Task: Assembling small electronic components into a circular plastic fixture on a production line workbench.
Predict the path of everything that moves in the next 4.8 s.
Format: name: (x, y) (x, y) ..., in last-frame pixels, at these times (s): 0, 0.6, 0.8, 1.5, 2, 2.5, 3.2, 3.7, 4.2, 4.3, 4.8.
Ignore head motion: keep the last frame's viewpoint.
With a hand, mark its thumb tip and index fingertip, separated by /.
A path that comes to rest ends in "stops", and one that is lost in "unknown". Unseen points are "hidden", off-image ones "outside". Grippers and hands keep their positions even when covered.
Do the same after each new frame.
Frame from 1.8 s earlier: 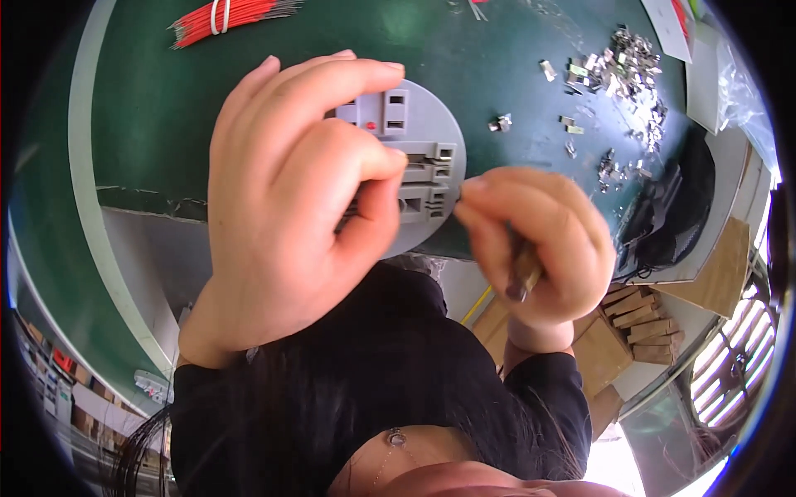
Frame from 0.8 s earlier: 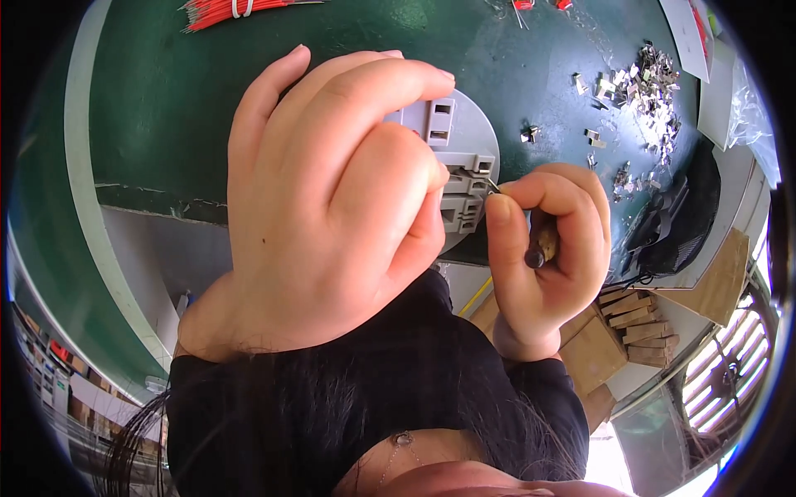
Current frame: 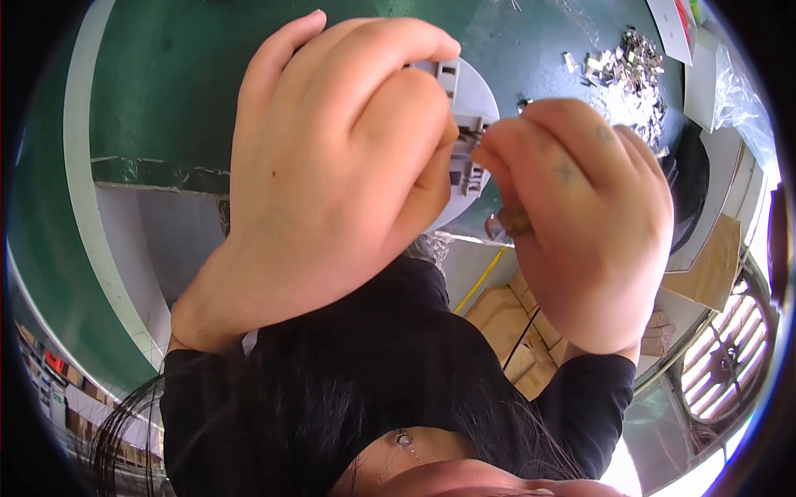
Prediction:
round gray plastic fixture: (425, 143) (398, 156) (425, 142) (421, 135) (49, 260) (58, 288) (103, 375) stops
round gray plastic fixture: hidden hidden hidden hidden hidden hidden (407, 138) (407, 138) (423, 120) (418, 126) (389, 147)
pointed hand tool with brown handle: (507, 224) (507, 242) (570, 227) (517, 132) (571, 165) (592, 181) (603, 211) (576, 218) (537, 225) (522, 237) (491, 260)
left hand: (403, 132)/(420, 127) (401, 132)/(410, 138) (412, 133)/(422, 134) (389, 229)/(445, 137) (84, 277)/(40, 272) unknown
right hand: (504, 167)/(502, 146) (508, 213)/(492, 139) (671, 442)/(638, 374) unknown

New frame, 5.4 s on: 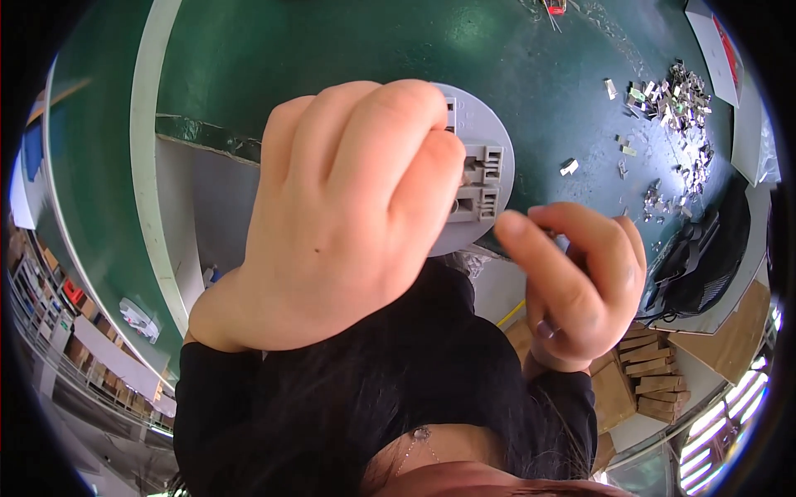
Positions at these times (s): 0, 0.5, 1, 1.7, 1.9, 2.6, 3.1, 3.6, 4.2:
round gray plastic fixture: (435, 169) (437, 162) (435, 163) (430, 168) (430, 167) (453, 171) (454, 172) (460, 176) (463, 170)
pointed hand tool with brown handle: (549, 327) (511, 293) (522, 271) (562, 288) (556, 286) (567, 258) (566, 258) (561, 260) (555, 258)
small component with wire leads: hidden hidden (464, 152) (456, 158) (457, 156) (488, 166) (487, 166) hidden hidden
left hand: (420, 169)/(442, 155) (411, 150)/(431, 140) (413, 158)/(426, 142) (406, 165)/(423, 157) (408, 159)/(428, 152) (426, 161)/(442, 160) (426, 165)/(442, 161) (426, 171)/(443, 162) (433, 163)/(450, 154)
right hand: (531, 251)/(500, 204) (531, 233)/(479, 176) (527, 221)/(488, 160) (512, 223)/(525, 204) (516, 211)/(526, 200) (526, 198)/(546, 172) (542, 203)/(539, 166) (533, 191)/(533, 167) (541, 186)/(532, 152)

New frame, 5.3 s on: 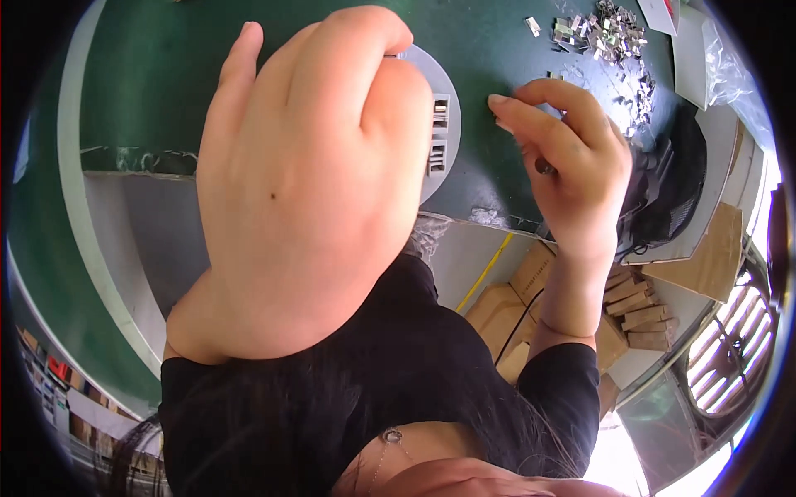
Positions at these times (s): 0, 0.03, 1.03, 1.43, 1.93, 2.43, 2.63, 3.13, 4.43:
round gray plastic fixture: (388, 127) (388, 129) (368, 23) (344, 26) (320, 29) (305, 58) (302, 81) (277, 173) (308, 89)
pointed hand tool with brown handle: (545, 164) (540, 166) (530, 177) (526, 176) (518, 183) (486, 215) (505, 197) (507, 175) (456, 145)
small metal contact clip: hidden hidden (471, 136) (471, 136) (461, 138) (444, 132) (447, 127) (438, 120) (444, 132)
left hand: (365, 119)/(367, 118) (364, 119)/(368, 116) (364, 130)/(378, 123) (367, 132)/(376, 127) (370, 134)/(376, 127) (376, 139)/(382, 127) (374, 131)/(384, 121) (357, 133)/(366, 130) (360, 222)/(397, 124)
right hand: (533, 131)/(510, 104) (529, 131)/(509, 105) (460, 148)/(491, 143) (458, 149)/(491, 145) (454, 155)/(482, 148) (493, 154)/(477, 128) (485, 144)/(477, 123) (492, 142)/(462, 119) (661, 461)/(565, 303)

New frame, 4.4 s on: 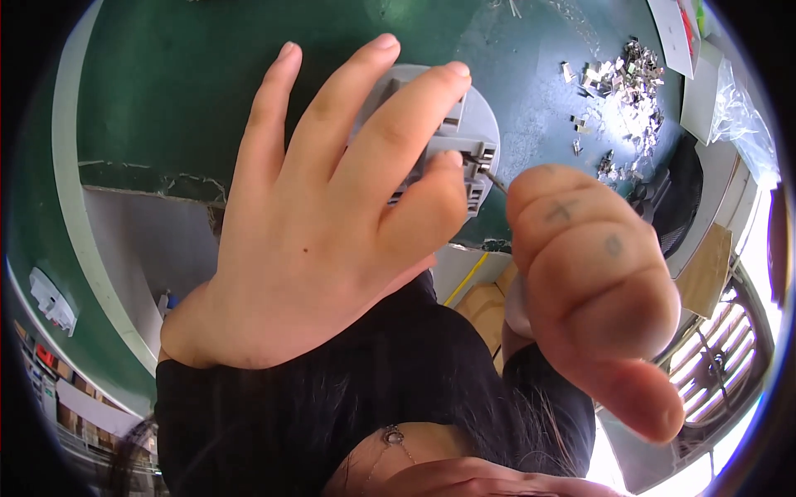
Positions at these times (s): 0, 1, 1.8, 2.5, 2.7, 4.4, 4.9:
round gray plastic fixture: (423, 147) (27, 202) (112, 379) stops
round gray plastic fixture: (52, 299) (52, 299) (52, 299) (52, 299) (369, 102) (407, 147) hidden
pointed hand tool with brown handle: (504, 186) (608, 213) (606, 172) (595, 221) (524, 255) (577, 218) (576, 232)
small component with wire leads: hidden hidden hidden (516, 66) (454, 95) hidden hidden
right hand: (643, 446)/(579, 327) (709, 343)/(665, 310) (595, 115)/(601, 107) (570, 141)/(582, 125) (511, 167)/(512, 157) (530, 150)/(543, 128) (543, 165)/(542, 131)

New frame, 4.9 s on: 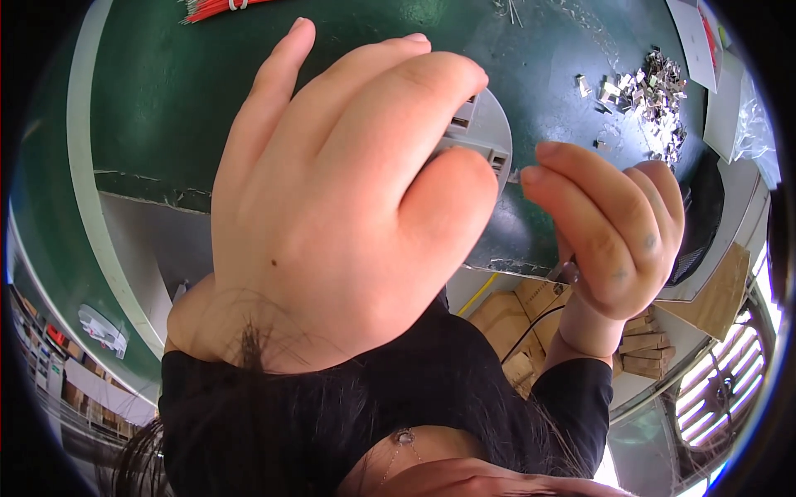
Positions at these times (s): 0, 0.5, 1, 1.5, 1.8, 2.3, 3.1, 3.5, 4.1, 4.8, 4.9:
round gray plastic fixture: hidden hidden hidden (446, 173) (424, 161) (413, 155) (432, 174) hidden hidden (461, 169) (463, 165)
pointed hand tool with brown handle: (566, 271) (564, 267) (560, 269) (536, 261) (495, 294) (614, 227) (564, 284) (570, 244) (554, 243) (521, 255) (530, 244)
small metal contact clip: (514, 176) (506, 170) (504, 174) (491, 173) (496, 173) (504, 175) hidden hidden hidden hidden hidden
small metal contact clip: hidden hidden hidden hidden hidden hidden (534, 204) (526, 195) (517, 198) (509, 188) (513, 183)
right hand: (539, 198)/(534, 167) (530, 192)/(527, 163) (529, 195)/(525, 167) (521, 188)/(503, 165) (524, 213)/(499, 180) (591, 151)/(584, 122) (519, 216)/(538, 201) (508, 201)/(537, 190) (500, 206)/(531, 204) (518, 220)/(523, 195) (534, 218)/(531, 182)

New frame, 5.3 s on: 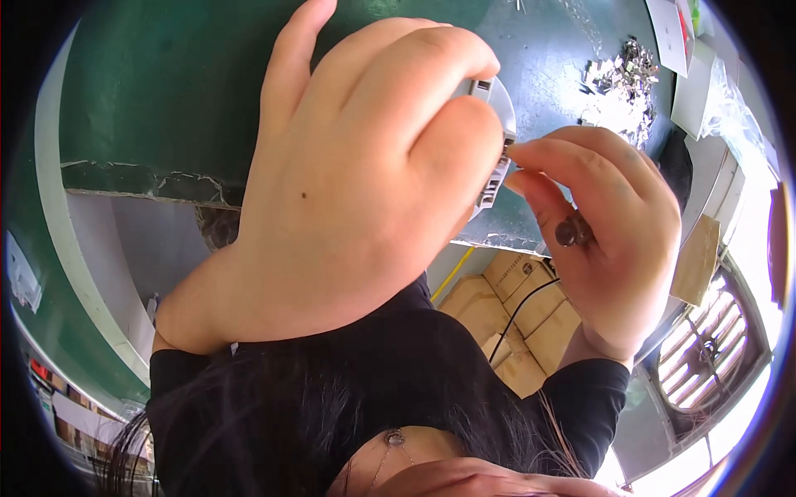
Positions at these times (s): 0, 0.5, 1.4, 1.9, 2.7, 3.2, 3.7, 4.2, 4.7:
round gray plastic fixture: (454, 147) (450, 149) (435, 144) (430, 133) (575, 120) (24, 263) hidden hidden hidden
pointed hand tool with brown handle: (573, 231) (544, 246) (595, 239) (534, 176) (683, 278) (634, 215) (606, 196) (587, 176) (582, 205)
left hand: (393, 131)/(413, 137) (417, 152)/(439, 159) (424, 137)/(453, 149) (382, 189)/(459, 154) (644, 143)/(598, 115) unknown
right hand: (532, 181)/(533, 160) (529, 173)/(524, 166) (616, 426)/(581, 331) (743, 342)/(651, 272) (704, 398)/(675, 381) (675, 321)/(642, 298) (589, 153)/(595, 145) (569, 141)/(577, 138) (549, 151)/(578, 141)

